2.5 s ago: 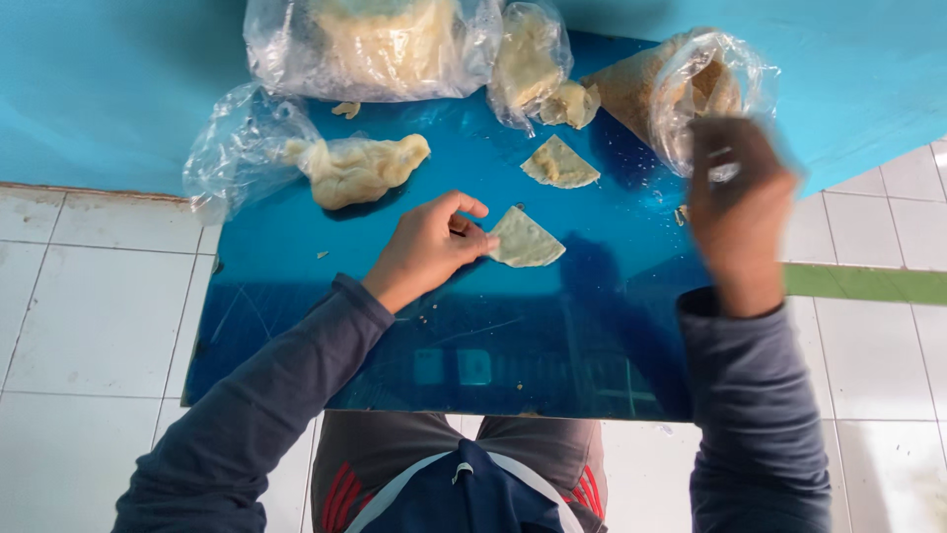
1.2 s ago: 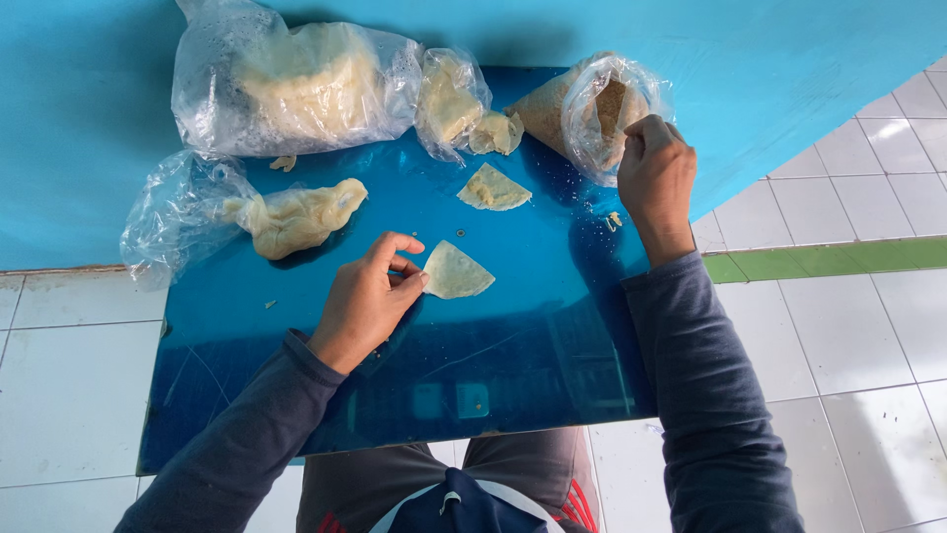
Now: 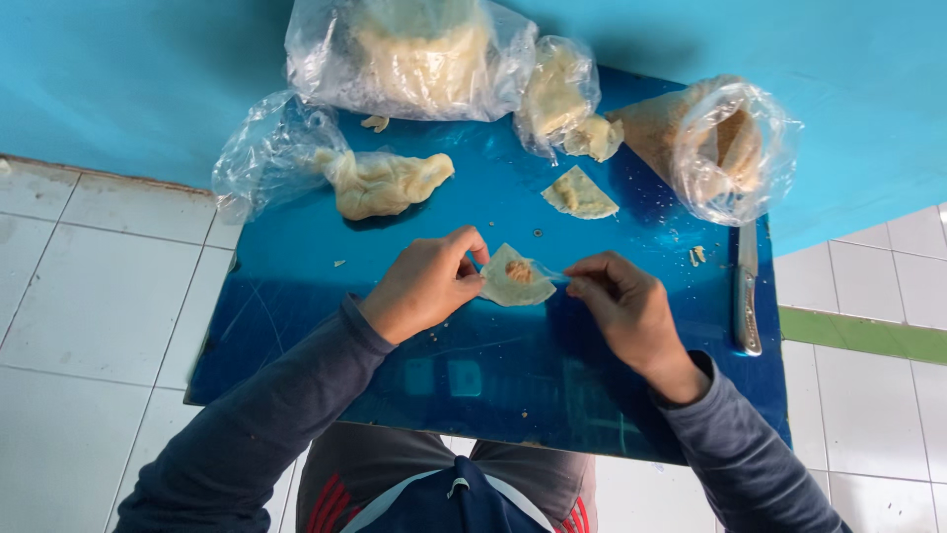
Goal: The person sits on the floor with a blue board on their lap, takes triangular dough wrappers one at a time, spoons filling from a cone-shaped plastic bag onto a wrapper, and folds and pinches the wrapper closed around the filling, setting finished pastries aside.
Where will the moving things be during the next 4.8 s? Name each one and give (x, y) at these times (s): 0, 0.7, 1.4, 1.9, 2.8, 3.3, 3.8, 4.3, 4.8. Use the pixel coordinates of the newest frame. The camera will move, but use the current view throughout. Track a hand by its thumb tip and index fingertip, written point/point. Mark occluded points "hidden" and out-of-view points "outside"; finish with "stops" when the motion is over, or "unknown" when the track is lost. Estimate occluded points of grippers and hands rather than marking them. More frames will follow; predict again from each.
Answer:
left hand: (483, 279)/(480, 259) (474, 273)/(472, 255) (489, 274)/(486, 259) (497, 272)/(496, 260) (502, 291)/(502, 268) (501, 291)/(498, 274) (496, 313)/(496, 286) (497, 302)/(492, 292) (496, 288)/(488, 273)
right hand: (576, 284)/(571, 275) (565, 295)/(551, 285) (754, 191)/(753, 171) (546, 302)/(542, 284) (519, 298)/(519, 274) (505, 304)/(509, 283) (515, 306)/(509, 279) (519, 298)/(512, 286) (512, 302)/(507, 288)

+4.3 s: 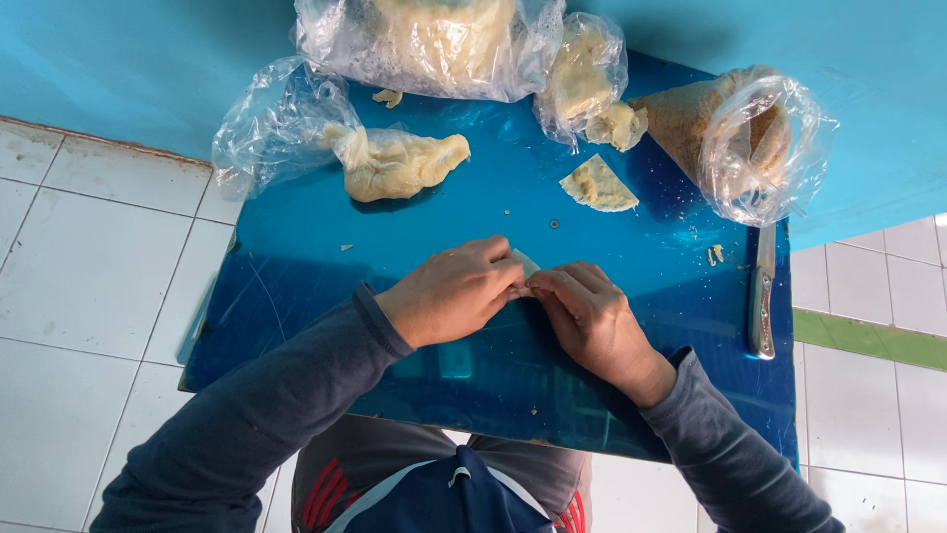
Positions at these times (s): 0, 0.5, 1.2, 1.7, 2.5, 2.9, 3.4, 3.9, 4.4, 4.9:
triangular dough wrapper: (522, 274) (521, 273) (519, 270) (515, 264) (510, 261) (510, 242) (527, 250) (470, 520) hidden hidden
left hand: (514, 296)/(509, 285) (513, 281)/(505, 265) (511, 288)/(502, 275) (514, 277)/(498, 266) (490, 262)/(487, 260) (505, 250)/(490, 244) (523, 259)/(517, 242) (532, 275)/(522, 237) (518, 246)/(506, 229) (514, 245)/(507, 231)
right hand: (537, 293)/(532, 280) (529, 296)/(526, 282) (523, 297)/(533, 287) (526, 292)/(523, 266) (524, 281)/(519, 249) (499, 271)/(516, 214) (530, 254)/(533, 243) outside/(481, 499) (491, 434)/(486, 417) (600, 247)/(604, 219)

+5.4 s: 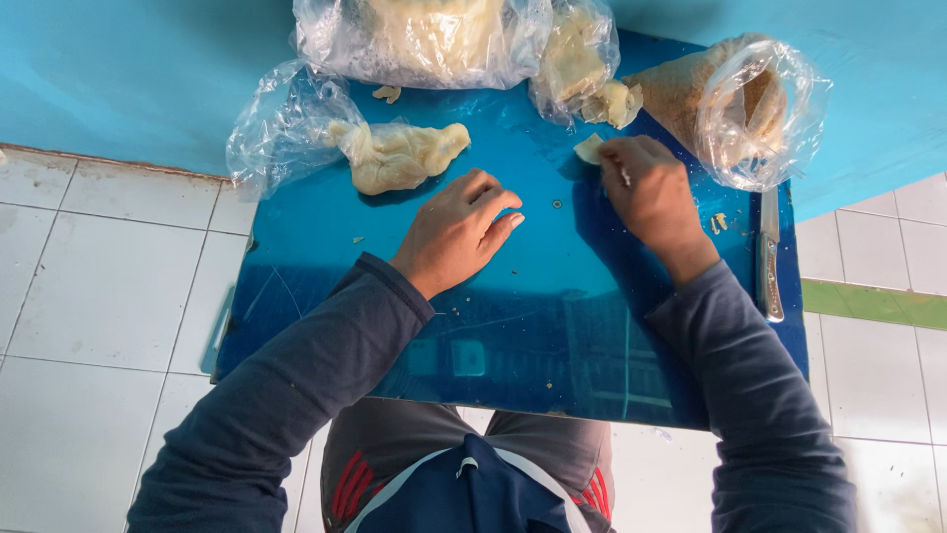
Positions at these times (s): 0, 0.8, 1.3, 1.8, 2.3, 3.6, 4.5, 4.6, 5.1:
triangular dough wrapper: (593, 150) (563, 271) (563, 272) (562, 272) (555, 259) (535, 277) stops
small clear plastic spoon: hidden hidden hidden hidden hidden (657, 189) (560, 264) (561, 265) (694, 177)
left hand: (519, 218)/(513, 209) (544, 278)/(542, 265) (540, 284)/(548, 276) (542, 278)/(548, 272) (548, 266)/(551, 249) (519, 267)/(511, 242) (510, 283)/(539, 267) (509, 281)/(536, 267) (505, 270)/(508, 256)
right hand: (604, 160)/(603, 150) (831, 152)/(831, 134) (778, 146)/(802, 139) (808, 142)/(807, 133) (795, 138)/(787, 136) (726, 212)/(713, 205) (603, 279)/(600, 267) (602, 277)/(601, 266) (766, 206)/(756, 207)

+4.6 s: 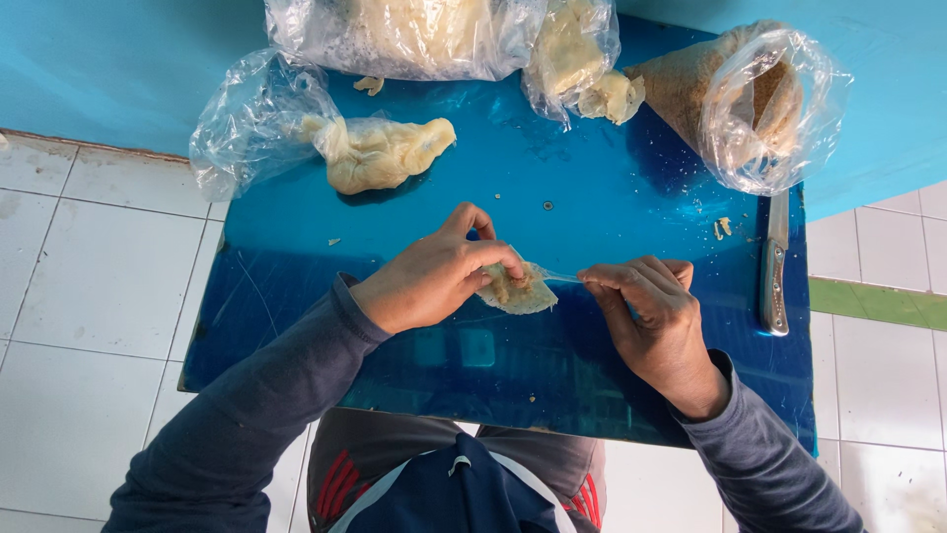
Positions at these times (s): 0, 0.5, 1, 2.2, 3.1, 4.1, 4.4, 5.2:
small clear plastic spoon: (545, 275) (691, 183) hidden hidden hidden hidden hidden hidden
left hand: (490, 290)/(518, 276) (486, 278)/(489, 263) (483, 271)/(480, 255) (481, 267)/(476, 256) (491, 283)/(484, 257) (491, 284)/(486, 265) (496, 288)/(491, 266) (490, 283)/(482, 260)
right hand: (589, 289)/(587, 278) (770, 218)/(759, 218) (784, 156)/(807, 127) (592, 238)/(585, 225) (786, 137)/(792, 137) (809, 104)/(808, 90) (814, 85)/(807, 93) (854, 122)/(842, 123)

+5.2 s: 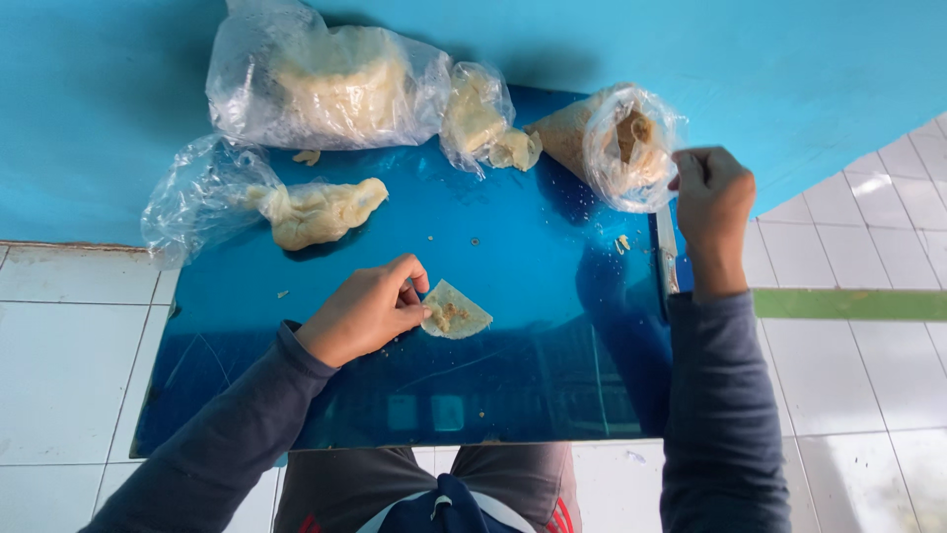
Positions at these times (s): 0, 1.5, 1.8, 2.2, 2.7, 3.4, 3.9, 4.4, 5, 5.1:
small clear plastic spoon: hidden (477, 293) (618, 190) hidden hidden hidden hidden hidden hidden hidden
left hand: (427, 311)/(418, 292) (416, 316)/(422, 294) (418, 314)/(419, 293) (418, 317)/(420, 296) (424, 325)/(426, 314) (418, 324)/(429, 304) (418, 322)/(422, 306) (423, 314)/(435, 287) (437, 321)/(435, 307) (435, 318)/(433, 305)
right hand: (683, 150)/(677, 151) (518, 296)/(506, 291) (660, 221)/(647, 220) (642, 175)/(650, 146) (483, 328)/(470, 310) (477, 335)/(447, 309) (476, 321)/(466, 301) (477, 324)/(473, 306) (466, 318)/(449, 301) (459, 321)/(444, 303)

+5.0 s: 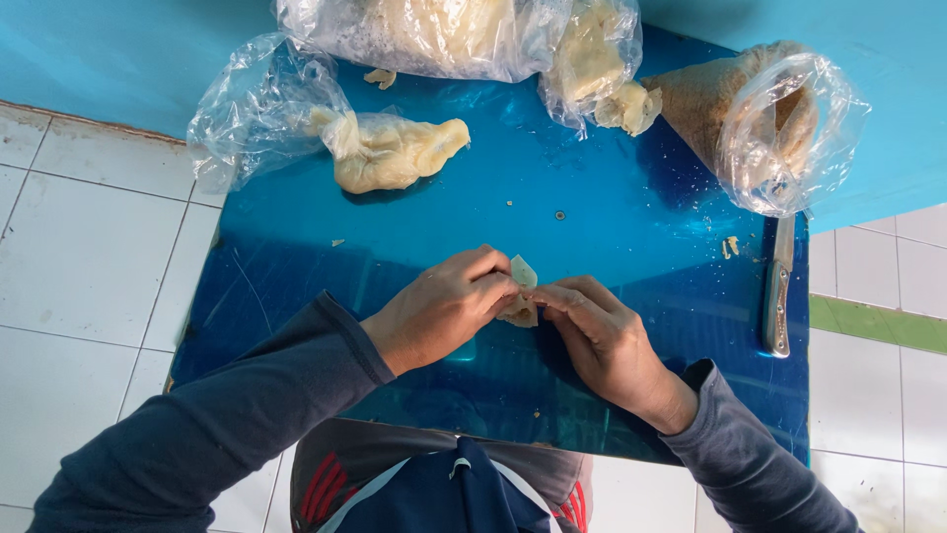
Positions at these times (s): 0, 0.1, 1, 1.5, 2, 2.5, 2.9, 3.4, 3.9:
left hand: (512, 310)/(513, 294) (510, 306)/(512, 291) (507, 336)/(498, 310) (512, 323)/(506, 303) (519, 302)/(516, 289) (518, 284)/(509, 274) (512, 317)/(507, 294) (507, 293)/(500, 282) (519, 281)/(508, 272)
right hand: (548, 315)/(534, 292) (540, 316)/(528, 294) (531, 343)/(521, 305) (530, 333)/(525, 299) (534, 294)/(533, 283) (523, 314)/(524, 292) (521, 313)/(514, 293) (521, 312)/(523, 287) (526, 302)/(527, 276)

